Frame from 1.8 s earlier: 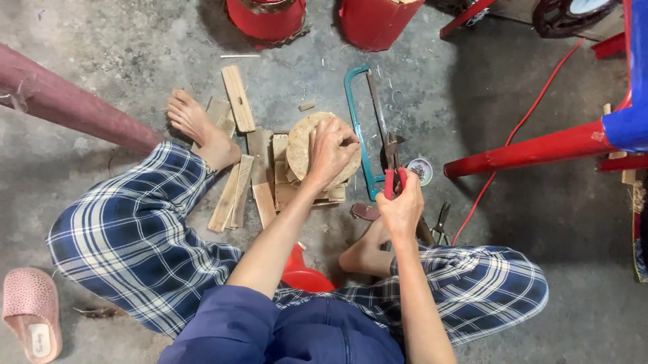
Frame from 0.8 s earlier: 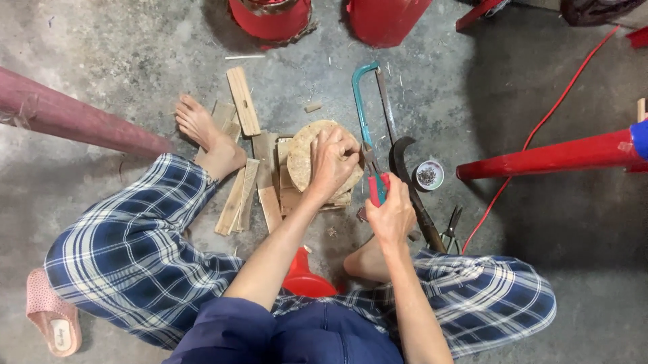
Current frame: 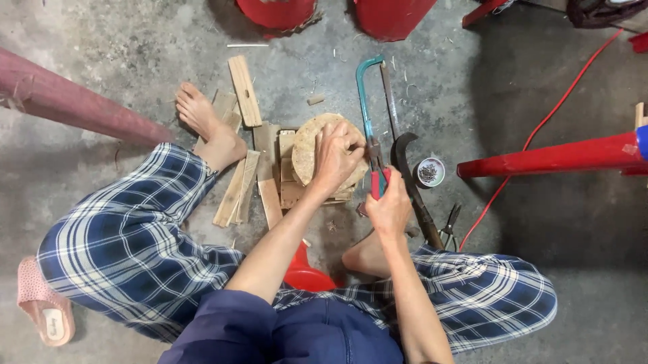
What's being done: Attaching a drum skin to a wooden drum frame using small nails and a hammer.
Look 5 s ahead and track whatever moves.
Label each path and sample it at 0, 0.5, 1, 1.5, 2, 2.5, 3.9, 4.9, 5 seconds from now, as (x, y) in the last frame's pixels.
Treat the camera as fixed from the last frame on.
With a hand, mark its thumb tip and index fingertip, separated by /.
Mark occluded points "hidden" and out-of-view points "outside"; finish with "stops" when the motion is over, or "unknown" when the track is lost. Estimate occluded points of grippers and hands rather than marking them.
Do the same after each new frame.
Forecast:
red-handled pliers: (378, 170) (399, 172) (358, 194) (357, 210) stops
claw hammer: hidden hidden hidden hidden hidden hidden (608, 270) (419, 163) (417, 167)
right hand: (376, 188)/(389, 166) (382, 184)/(401, 172) (350, 207)/(366, 197) (574, 291)/(595, 286) (438, 272)/(452, 265) (381, 264)/(391, 254) (611, 284)/(605, 256) (404, 165)/(417, 148) (404, 170)/(414, 154)

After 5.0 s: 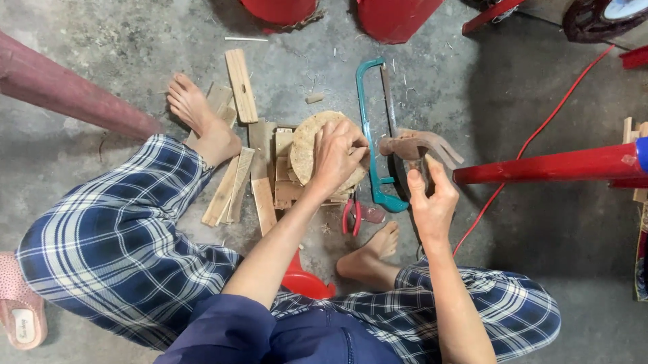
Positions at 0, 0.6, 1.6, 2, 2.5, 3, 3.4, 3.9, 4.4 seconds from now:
claw hammer: (423, 169) (421, 166) (419, 164) (417, 168) (433, 168) (414, 165) (417, 164) (445, 167) (417, 170)
right hand: (411, 170)/(421, 156) (404, 166)/(419, 156) (403, 165)/(419, 150) (405, 168)/(420, 157) (410, 170)/(423, 159) (399, 170)/(411, 159) (406, 168)/(417, 154) (426, 170)/(438, 154) (402, 173)/(417, 159)

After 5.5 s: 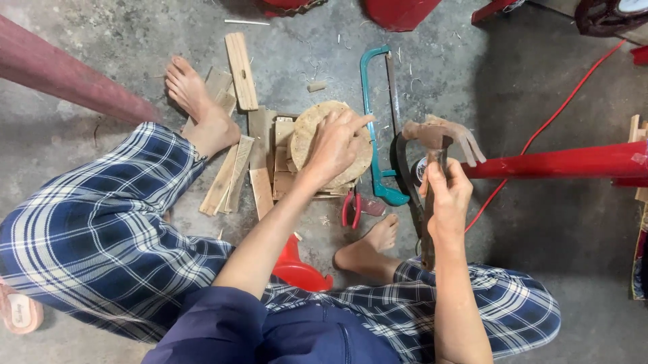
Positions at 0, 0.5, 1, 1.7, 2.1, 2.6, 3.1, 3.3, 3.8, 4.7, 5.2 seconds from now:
claw hammer: (437, 167) (429, 167) (406, 159) (399, 158) (400, 152) (422, 148) (410, 156) (408, 157) (395, 154) (394, 147) (413, 146)
left hand: (360, 139)/(373, 120) (367, 170)/(368, 120) (365, 171)/(370, 119) (364, 155)/(372, 136) (361, 158)/(369, 120) (365, 158)/(373, 127) (366, 153)/(377, 138) (364, 155)/(375, 141) (363, 154)/(375, 138) stops
right hand: (432, 163)/(427, 168) (423, 164)/(421, 173) (403, 161)/(404, 162) (397, 162)/(396, 162) (401, 154)/(399, 156) (421, 147)/(416, 148) (410, 158)/(404, 166) (408, 159)/(403, 163) (398, 156)/(398, 157) (391, 148)/(393, 150) (403, 149)/(406, 154)

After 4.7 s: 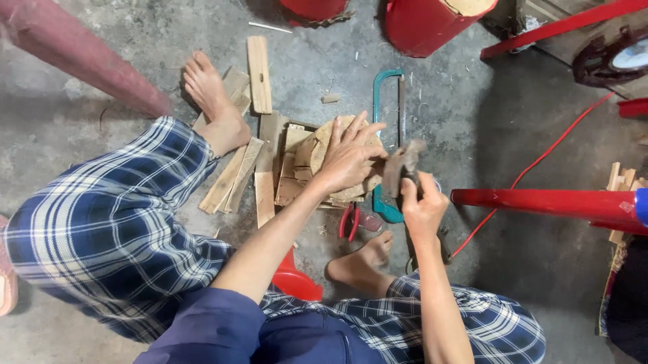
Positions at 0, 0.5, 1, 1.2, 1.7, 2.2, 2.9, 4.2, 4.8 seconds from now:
claw hammer: (407, 174) (426, 176) (431, 180) (406, 180) (403, 179) (418, 175) (425, 184) (368, 208) (369, 208)
left hand: (368, 171)/(382, 159) (370, 171)/(385, 158) (375, 172)/(385, 151) (374, 172)/(385, 157) (375, 173)/(383, 156) (370, 170)/(382, 150) (363, 159)/(377, 134) (379, 170)/(380, 162) (386, 160)/(371, 158)
right hand: (404, 175)/(406, 177) (416, 178)/(419, 182) (429, 184)/(429, 183) (406, 184)/(407, 183) (405, 183)/(403, 185) (419, 178)/(415, 177) (422, 185)/(419, 192) (369, 179)/(375, 181) (367, 178)/(373, 183)

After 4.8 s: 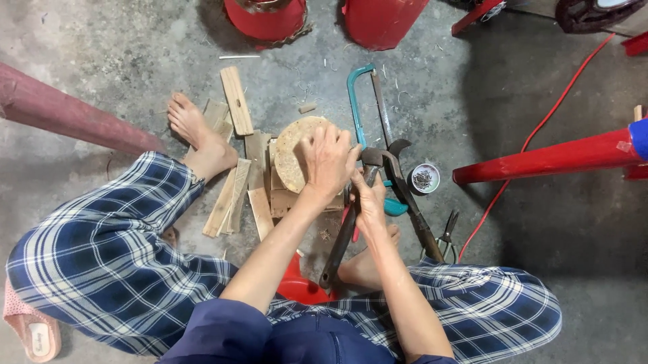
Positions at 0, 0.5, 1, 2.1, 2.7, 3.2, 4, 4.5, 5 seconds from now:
claw hammer: (359, 197) (362, 195) (362, 194) (388, 184) (376, 162) (389, 153) (372, 157) (394, 151) (381, 152)
left hand: (362, 147)/(345, 148) (352, 141)/(348, 148) (356, 141)/(346, 146) (349, 154)/(349, 150) (348, 152)/(349, 151) (349, 151)/(349, 151) (344, 156)/(357, 144) (342, 154)/(357, 146) (341, 156)/(354, 150)
right hand: (350, 169)/(358, 172) (352, 167)/(358, 172) (352, 166)/(360, 171) (377, 155)/(375, 167) (355, 155)/(368, 166) (360, 143)/(366, 133) (346, 150)/(354, 144) (367, 143)/(375, 137) (367, 147)/(368, 139)

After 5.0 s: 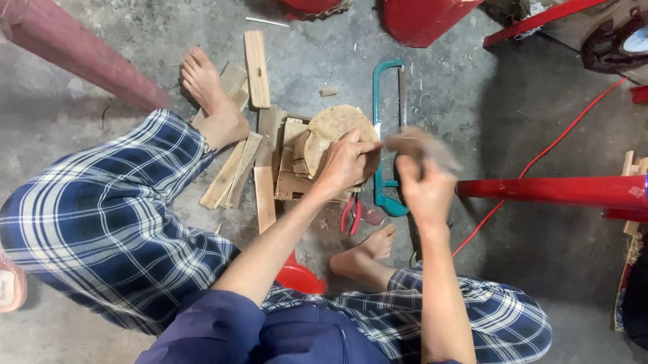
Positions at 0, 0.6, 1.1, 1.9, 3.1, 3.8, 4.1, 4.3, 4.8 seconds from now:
claw hammer: (422, 160) (446, 169) (415, 164) (444, 183) (397, 185) (390, 185) (385, 185) stops
left hand: (364, 154)/(379, 150) (364, 156)/(379, 150) (365, 157)/(377, 151) (370, 156)/(382, 144) (319, 118)/(313, 126) (321, 125)/(314, 130) (317, 120)/(316, 126) (316, 120)/(314, 125) (319, 129)/(307, 131)
right hand: (409, 152)/(412, 144) (420, 147)/(426, 138) (406, 164)/(411, 161) (438, 163)/(430, 166) (392, 156)/(400, 163) (380, 159)/(392, 163) (382, 159)/(391, 163) (383, 158)/(393, 160) (376, 159)/(390, 160)

